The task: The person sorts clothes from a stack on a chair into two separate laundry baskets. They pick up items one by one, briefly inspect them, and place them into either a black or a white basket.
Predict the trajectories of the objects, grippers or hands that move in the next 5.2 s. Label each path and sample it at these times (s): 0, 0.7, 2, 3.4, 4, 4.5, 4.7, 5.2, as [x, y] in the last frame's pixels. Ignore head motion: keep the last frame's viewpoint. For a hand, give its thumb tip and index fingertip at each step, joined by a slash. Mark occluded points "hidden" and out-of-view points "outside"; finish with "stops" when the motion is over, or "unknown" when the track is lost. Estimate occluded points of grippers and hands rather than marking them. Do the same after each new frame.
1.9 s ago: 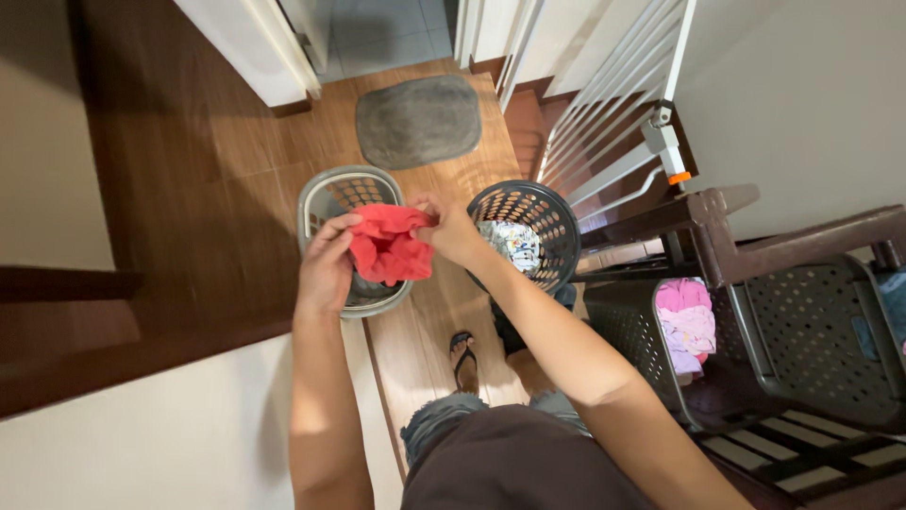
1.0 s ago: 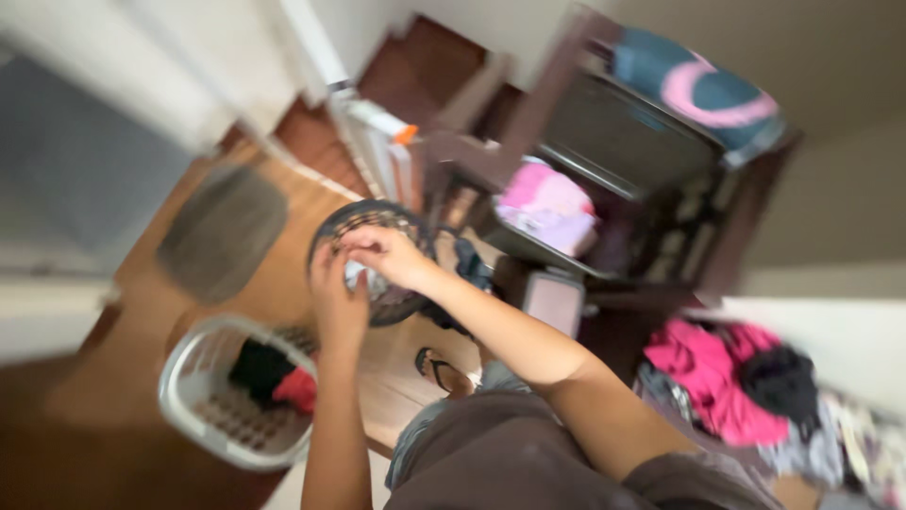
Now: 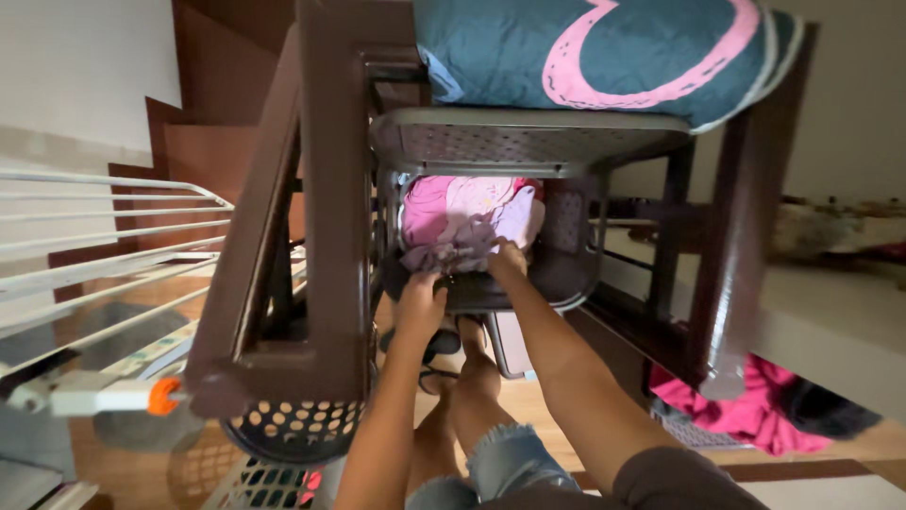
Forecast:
bunch of lilac and pink clothes: [470, 210] [475, 212] [329, 448] [295, 396] stops
white and pink floral garment: [450, 249] [450, 249] [450, 249] [454, 252] [477, 292] [500, 295] [506, 287] [491, 342]
left hand: [443, 291]/[437, 274] [442, 254]/[437, 250] outside [442, 334]/[446, 320] [450, 267]/[448, 261] [493, 305]/[489, 301] [502, 327]/[495, 318] [458, 380]/[475, 378]
right hand: [487, 249]/[491, 237] [449, 211]/[458, 213] outside [456, 265]/[453, 262] [466, 357]/[464, 361] [497, 252]/[493, 248] [500, 253]/[490, 232] [524, 253]/[541, 231]

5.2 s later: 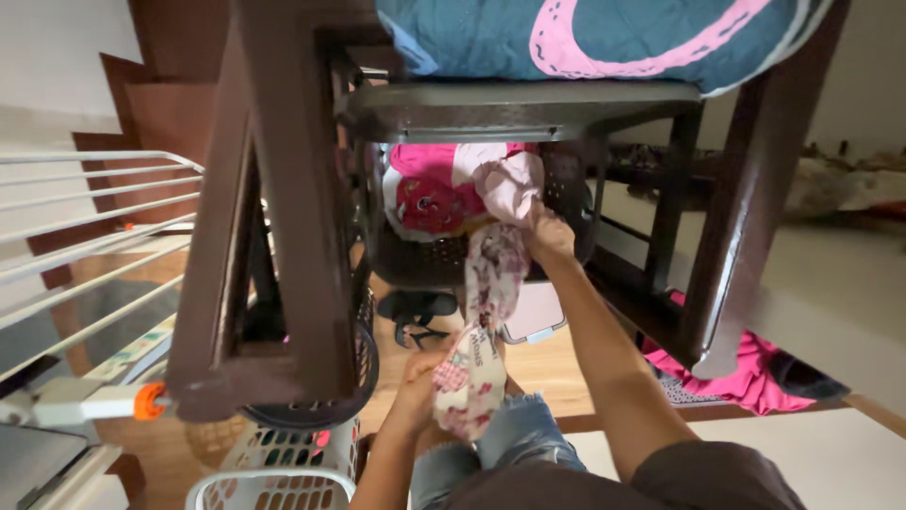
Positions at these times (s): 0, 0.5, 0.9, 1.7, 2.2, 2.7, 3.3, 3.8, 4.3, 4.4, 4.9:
white and pink floral garment: [481, 326] [366, 429] outside [298, 368] stops
small pale pink garment: hidden hidden hidden [278, 502] outside outside outside outside outside outside outside
left hand: [446, 369]/[464, 367] [330, 423]/[358, 422] [256, 498]/[217, 486] outside outside outside outside outside outside outside outside
right hand: [516, 231]/[533, 207] [385, 399]/[359, 384] outside [291, 476]/[280, 476] outside outside outside [343, 460]/[349, 451] outside outside outside

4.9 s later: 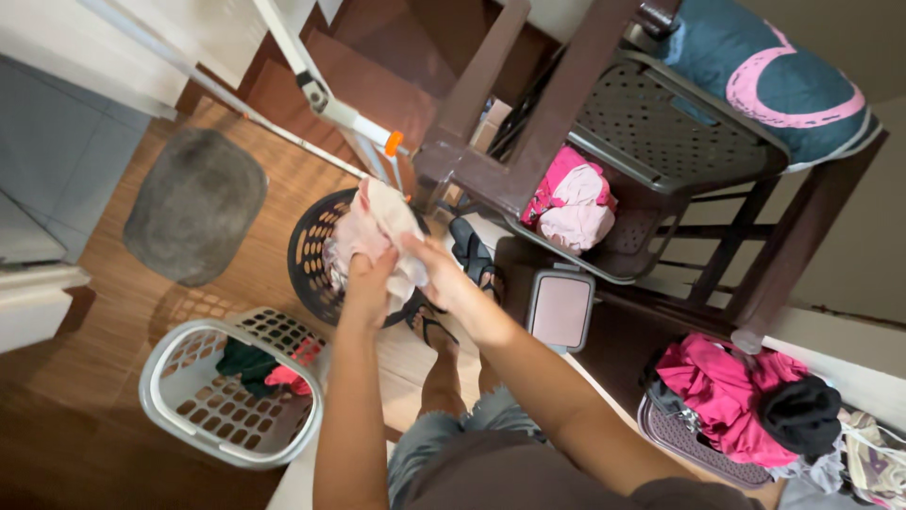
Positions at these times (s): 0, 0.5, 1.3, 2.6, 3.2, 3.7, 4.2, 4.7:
small pale pink garment: [382, 231] [338, 261] [329, 299] [430, 269] [592, 331] [572, 296] stops
round black laundry basket: [354, 259] [354, 259] [357, 271] [367, 261] [367, 261] [367, 261] [367, 261] [374, 272]
left hand: [385, 244]/[382, 217] [254, 275]/[250, 263] [317, 302]/[321, 313] [428, 296]/[431, 291] [576, 348]/[574, 323] [538, 340]/[531, 326] [402, 321]/[395, 312] [393, 279]/[393, 252]
right hand: [408, 237]/[394, 237] [413, 236]/[414, 230] [403, 269]/[400, 268] [464, 285]/[461, 286] [605, 335]/[612, 323] [606, 333]/[618, 333] [445, 293]/[446, 284] [426, 264]/[421, 255]

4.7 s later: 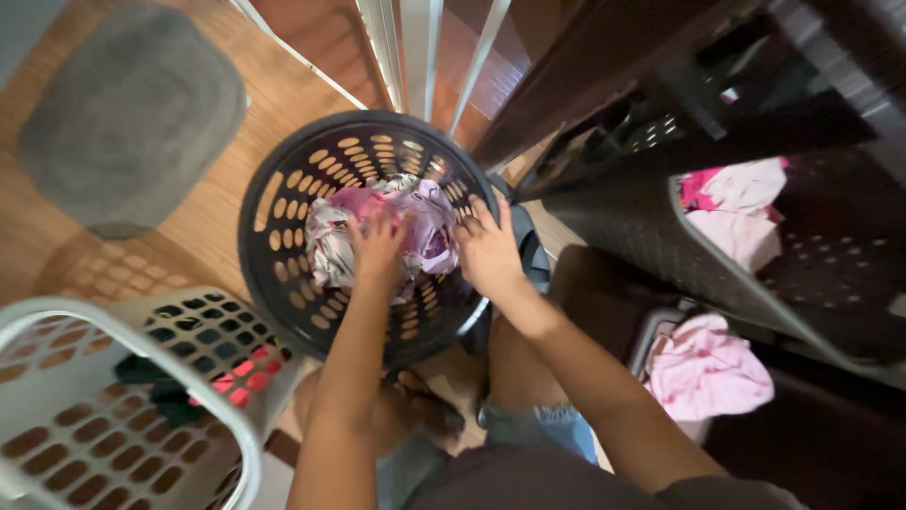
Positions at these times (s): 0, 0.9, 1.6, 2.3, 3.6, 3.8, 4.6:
bunch of lilac and pink clothes: [403, 221] [403, 273] [409, 229] stops
white and pink floral garment: [334, 252] [383, 315] [393, 311] [345, 276] stops
round black laundry basket: [371, 238] [360, 285] stops
bunch of red and white-lilac garments: hidden hidden [365, 238] [412, 284] [416, 272] [380, 231] [507, 280]
mauve pink garment: hidden hidden hidden hidden [355, 228] [351, 239] [398, 252]
left hand: [396, 258]/[409, 213] [470, 313]/[467, 308] [370, 234]/[369, 225] [389, 224]/[384, 205] [446, 293]/[429, 281] [413, 274]/[413, 267] [395, 285]/[417, 252]
right hand: [464, 251]/[459, 233] [370, 275]/[374, 233] [412, 274]/[406, 260] [420, 267]/[411, 262] [367, 241]/[373, 221] [379, 268]/[373, 235] [542, 253]/[541, 246]

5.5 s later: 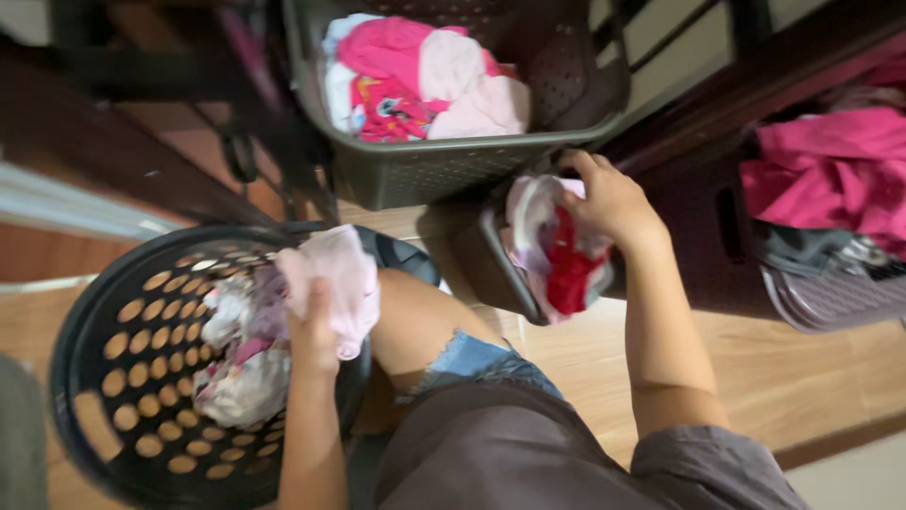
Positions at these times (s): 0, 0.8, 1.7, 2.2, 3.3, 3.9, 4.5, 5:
bunch of lilac and pink clothes: [266, 312] [305, 303] [276, 349] [51, 394] [202, 341] [205, 347] [208, 356] [208, 356]
round black laundry basket: [212, 366] [207, 359] [209, 381] [209, 390] [207, 377] [187, 420] stops
bunch of red and white-lilac garments: [562, 248] [533, 217] stops
mauve pink garment: [334, 288] [241, 249] [270, 256] [267, 260] [278, 265] [178, 339] [199, 351] [192, 349]
left hand: [320, 282]/[315, 257] [283, 320]/[278, 306] [264, 352]/[249, 339] [37, 444]/outside [263, 337]/[254, 323] [123, 425]/[116, 404] [337, 374]/[335, 360] [168, 440]/[140, 450]
right hand: [573, 199]/[574, 174] [248, 267]/[209, 255] [256, 252]/[237, 231] [254, 259]/[232, 235] [265, 269]/[244, 240] [210, 371]/[156, 323] [201, 339]/[169, 322] [209, 329]/[185, 308]

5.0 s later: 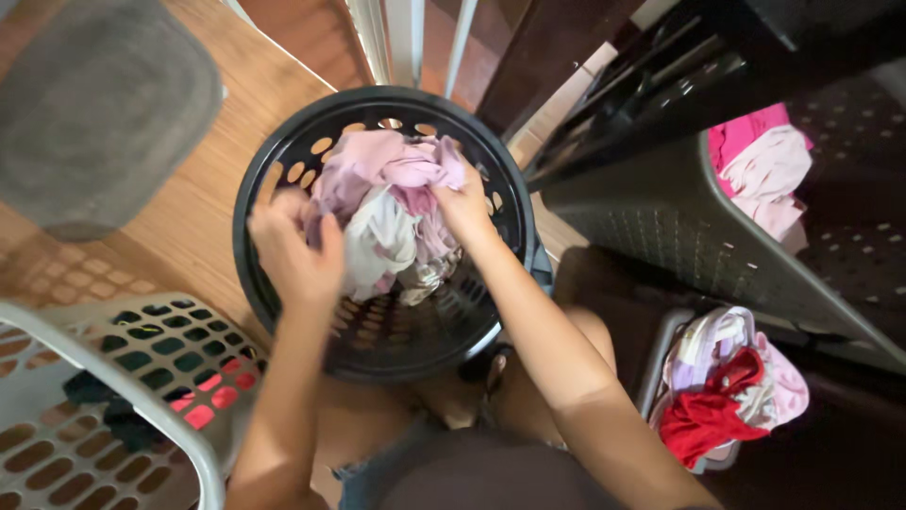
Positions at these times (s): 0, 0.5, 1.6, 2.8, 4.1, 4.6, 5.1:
mauve pink garment: [382, 167] [371, 230] [467, 123] [320, 129] stops
light pink shirt: [767, 178] [767, 178] [767, 178] [767, 178] outside [888, 120] outside
left hand: [350, 223]/[332, 209] [331, 211]/[336, 193] [318, 169]/[341, 142] [273, 155]/[257, 143] [871, 188]/[894, 113] [834, 161]/[848, 139] [867, 141]/[828, 104]
right hand: [427, 175]/[431, 144] [412, 260]/[402, 180] outside [551, 185]/[545, 147] outside outside outside

